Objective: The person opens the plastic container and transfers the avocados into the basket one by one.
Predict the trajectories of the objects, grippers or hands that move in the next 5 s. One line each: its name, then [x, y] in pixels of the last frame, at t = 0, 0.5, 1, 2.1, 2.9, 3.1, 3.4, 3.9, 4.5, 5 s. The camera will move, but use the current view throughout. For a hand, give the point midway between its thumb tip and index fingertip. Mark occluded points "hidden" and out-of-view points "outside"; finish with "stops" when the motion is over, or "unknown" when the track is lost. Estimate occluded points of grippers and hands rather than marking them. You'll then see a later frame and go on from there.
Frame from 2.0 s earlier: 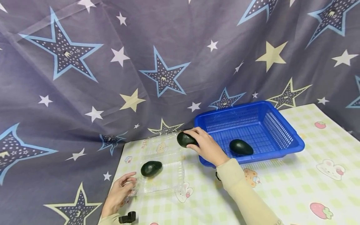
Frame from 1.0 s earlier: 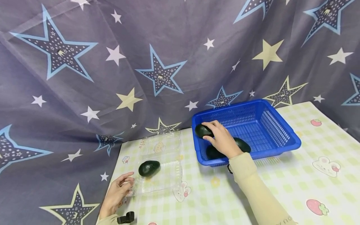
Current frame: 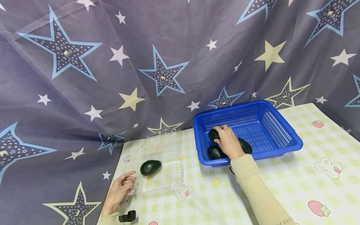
dark green avocado: [214, 135] [215, 140] [215, 140] [220, 141] stops
right hand: [208, 134] [212, 138] [208, 138] [170, 150] [151, 163] [150, 163] [149, 164] [151, 165] [148, 168] [146, 171]

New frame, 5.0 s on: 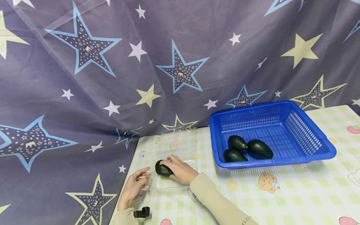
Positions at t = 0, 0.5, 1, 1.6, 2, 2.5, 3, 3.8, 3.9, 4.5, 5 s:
dark green avocado: [163, 169] [163, 173] [162, 174] [164, 173] [166, 167] [176, 155] [191, 141] [214, 135] [216, 135] [224, 137] [226, 141]
right hand: [160, 169] [158, 174] [158, 176] [159, 175] [161, 169] [170, 156] [184, 142] [206, 134] [208, 134] [216, 135] [219, 140]

